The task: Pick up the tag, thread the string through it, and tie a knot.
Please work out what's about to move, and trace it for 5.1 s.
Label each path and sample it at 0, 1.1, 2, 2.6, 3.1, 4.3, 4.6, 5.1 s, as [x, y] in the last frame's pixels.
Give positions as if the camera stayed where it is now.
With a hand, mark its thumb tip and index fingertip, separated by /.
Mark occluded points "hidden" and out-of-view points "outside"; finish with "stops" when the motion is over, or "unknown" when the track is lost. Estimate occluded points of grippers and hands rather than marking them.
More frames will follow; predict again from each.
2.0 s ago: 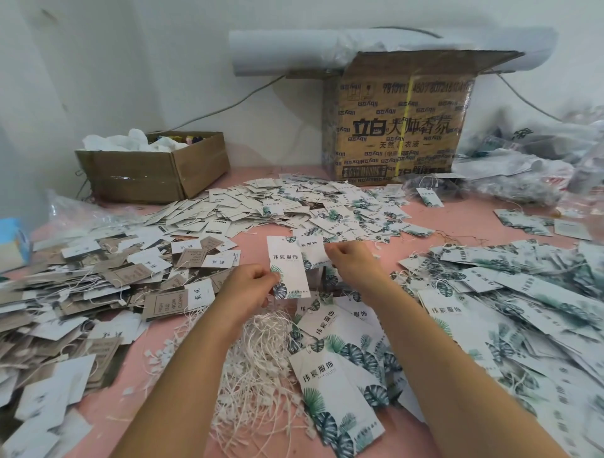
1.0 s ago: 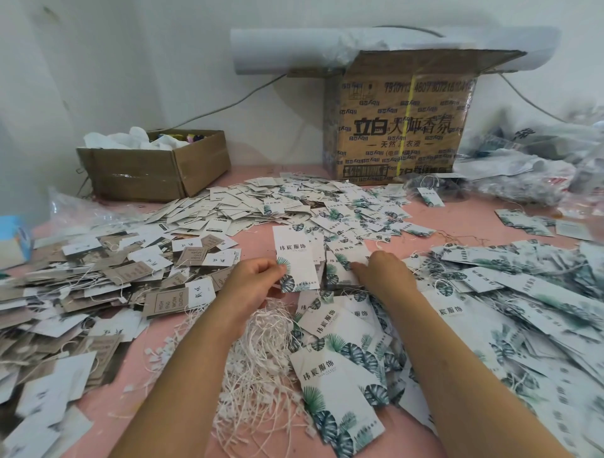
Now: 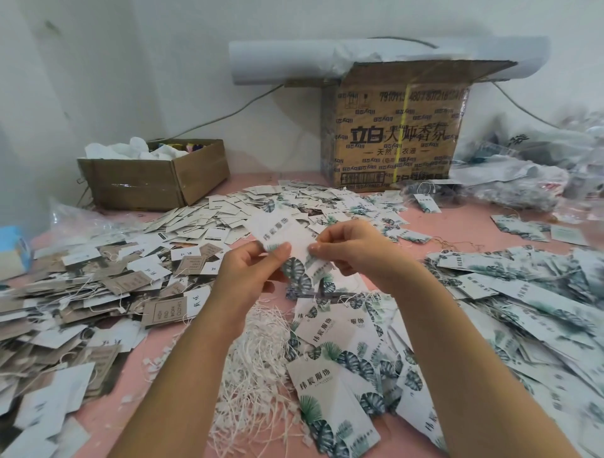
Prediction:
long white leaf-print tag: [297, 253] [314, 267] [308, 255] [307, 256] [309, 257] [279, 275] [288, 279] [294, 289]
white tag string: hidden [341, 206] [328, 224] [315, 208] [312, 211] [287, 238] [289, 240] [306, 230]
left hand: [291, 247]/[288, 255] [315, 268]/[323, 269] [310, 256]/[313, 242] [309, 246]/[315, 220] [314, 245]/[320, 216] [239, 222]/[239, 225] [244, 230]/[245, 230] [280, 237]/[282, 219]
right hand: [305, 248]/[314, 257] [346, 213]/[340, 202] [318, 224]/[318, 224] [312, 205]/[312, 202] [310, 203]/[314, 204] [322, 231]/[328, 240] [331, 228]/[326, 233] [340, 217]/[336, 214]

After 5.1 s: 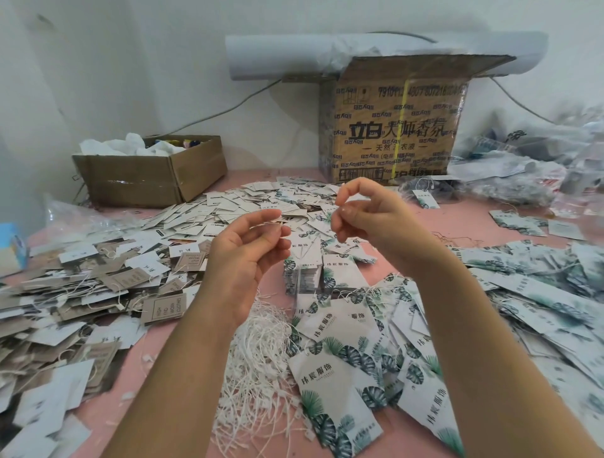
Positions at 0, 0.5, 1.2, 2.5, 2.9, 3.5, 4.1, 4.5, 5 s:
long white leaf-print tag: [295, 283] [303, 294] [295, 299] [294, 302] [296, 305] [299, 301] [302, 295] [302, 264] [302, 273]
white tag string: [307, 225] [315, 232] [308, 228] [298, 239] [296, 242] [296, 240] [305, 239] [321, 234] hidden
left hand: [281, 232]/[282, 214] [300, 233]/[292, 210] [303, 225]/[295, 204] [305, 225]/[288, 208] [303, 233]/[293, 228] [301, 223]/[300, 229] [339, 286]/[301, 236] [299, 255]/[285, 217] [295, 252]/[281, 225]
right hand: [341, 211]/[337, 208] [322, 222]/[322, 224] [311, 221]/[309, 216] [293, 229]/[294, 230] [288, 233]/[289, 233] [293, 224]/[295, 230] [310, 213]/[309, 220] [326, 236]/[328, 236] [317, 267]/[299, 268]

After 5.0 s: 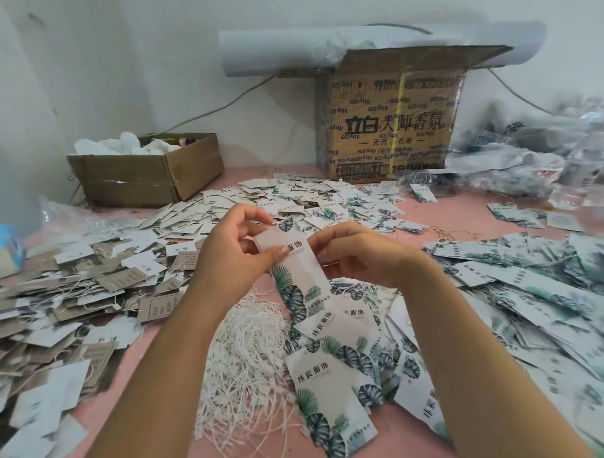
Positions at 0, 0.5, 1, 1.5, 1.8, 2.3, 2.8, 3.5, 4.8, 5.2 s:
long white leaf-print tag: [294, 269] [342, 326] [347, 334] [325, 338] stops
small white leaf-print tag: hidden [298, 246] [298, 246] [298, 246] [298, 246] [298, 246] [298, 246] [298, 246] [280, 263] [287, 266]
white tag string: hidden hidden [286, 317] [299, 298] [296, 302] [301, 278] [311, 263] [295, 269] hidden hidden
left hand: [289, 249]/[274, 222] [282, 322]/[294, 318] [282, 317]/[290, 320] [302, 292]/[307, 293] [299, 297]/[305, 298] [303, 283]/[307, 279] [295, 273]/[297, 282] [296, 265]/[296, 272] [277, 275]/[277, 281] [285, 279]/[284, 279]
right hand: [312, 263]/[294, 264] [344, 306]/[331, 291] [343, 309]/[335, 300] [333, 309]/[329, 296] [340, 308]/[332, 299] [295, 270]/[308, 284] [336, 239]/[341, 253] [288, 276]/[278, 260] [328, 267]/[359, 276] [338, 260]/[356, 269]

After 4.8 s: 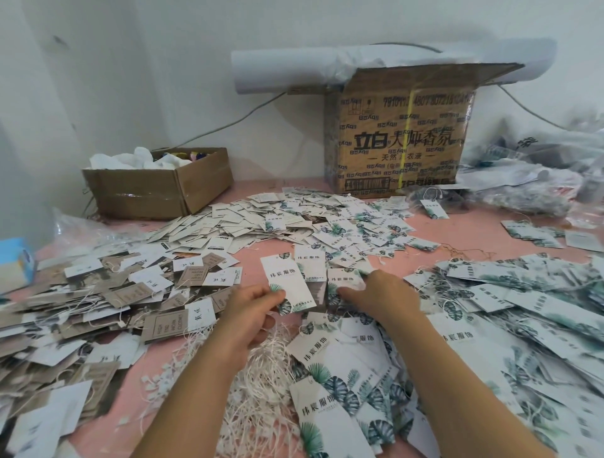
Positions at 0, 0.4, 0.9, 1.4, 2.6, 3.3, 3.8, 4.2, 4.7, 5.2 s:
small white leaf-print tag: [288, 282] [294, 286] [294, 265] hidden hidden hidden hidden hidden hidden hidden
long white leaf-print tag: [344, 286] [346, 282] [322, 273] [304, 283] [312, 280] [309, 280] [310, 278] [310, 278] [313, 271] [301, 283]
white tag string: hidden hidden hidden [332, 279] [332, 196] [358, 266] [321, 226] [314, 237] [308, 230] [302, 240]
left hand: [284, 295]/[284, 301] [292, 300]/[291, 299] [307, 291]/[302, 287] [287, 261]/[290, 264] [304, 259]/[307, 243] [306, 257]/[310, 251] [306, 256]/[318, 246] [308, 255]/[317, 245] [287, 239]/[313, 235] [276, 240]/[281, 245]
right hand: [336, 286]/[369, 297] [347, 279]/[366, 289] [317, 266]/[338, 281] [311, 259]/[322, 266] [332, 199]/[327, 195] [354, 242]/[354, 250] [320, 226]/[319, 231] [311, 236]/[314, 243] stops

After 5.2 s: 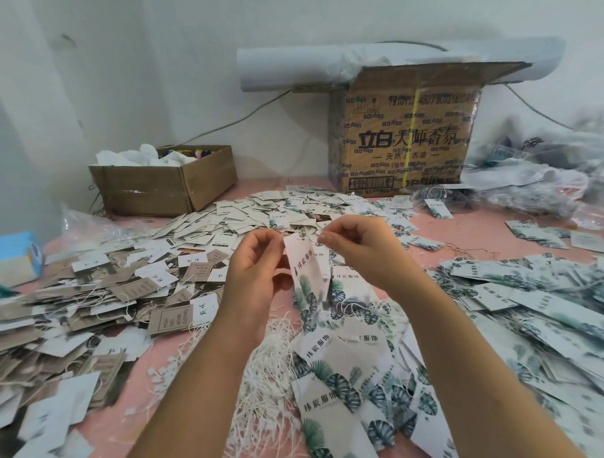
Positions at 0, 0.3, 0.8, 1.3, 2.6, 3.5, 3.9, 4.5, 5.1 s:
long white leaf-print tag: [307, 279] [287, 270] [298, 301] [296, 307] [300, 306] [302, 305] [300, 307] [299, 303] [297, 302]
white tag string: [307, 236] [312, 232] [311, 249] [304, 245] [306, 245] [308, 248] [304, 251] [302, 242] [304, 241]
left hand: [281, 236]/[287, 241] [259, 237]/[259, 234] [300, 245]/[301, 236] [304, 247]/[305, 238] [299, 244]/[298, 239] [317, 248]/[300, 236] [315, 256]/[301, 245] [304, 244]/[293, 251] [305, 271]/[299, 269]
right hand: [317, 234]/[317, 243] [363, 227]/[357, 230] [307, 235]/[312, 239] [301, 242]/[306, 247] [308, 240]/[306, 245] [304, 246]/[308, 250] [301, 251]/[303, 256] [306, 232]/[309, 237] [309, 223]/[321, 227]

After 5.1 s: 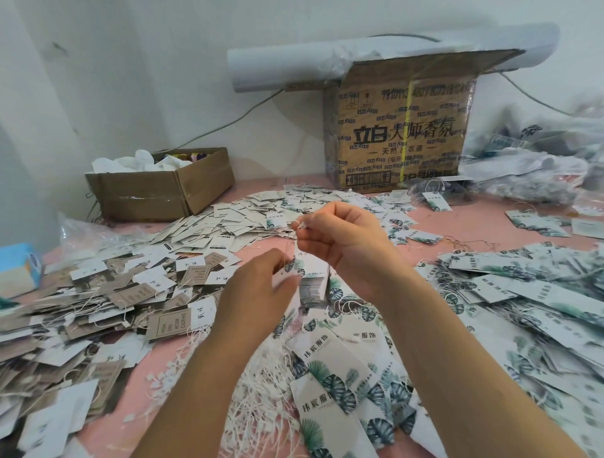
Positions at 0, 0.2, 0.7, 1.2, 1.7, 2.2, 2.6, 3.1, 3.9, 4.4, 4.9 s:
long white leaf-print tag: [286, 302] [299, 300] [298, 304] [340, 346] stops
small white leaf-print tag: [313, 263] [313, 263] [313, 263] [313, 263] [313, 263] [313, 263] [313, 263] [313, 263] [313, 263] [301, 261] [271, 285]
white tag string: hidden hidden hidden hidden hidden [282, 294] [298, 291] [304, 278] [302, 320] hidden hidden
left hand: [300, 270]/[293, 268] [305, 278]/[296, 275] [298, 267]/[277, 253] [302, 294]/[297, 290] [271, 282]/[284, 279] [276, 267]/[289, 273] [302, 285]/[303, 291] [301, 285]/[295, 304] [299, 323]/[289, 340] [285, 270]/[285, 269] [272, 289]/[274, 274]
right hand: [299, 222]/[312, 225] [315, 239]/[314, 233] [303, 284]/[284, 266] [323, 325]/[323, 312] [261, 399]/[278, 367] [286, 316]/[291, 326] [291, 290]/[303, 295] [318, 260]/[309, 267] [301, 281]/[306, 260] [302, 272]/[298, 265] [320, 257]/[320, 245]

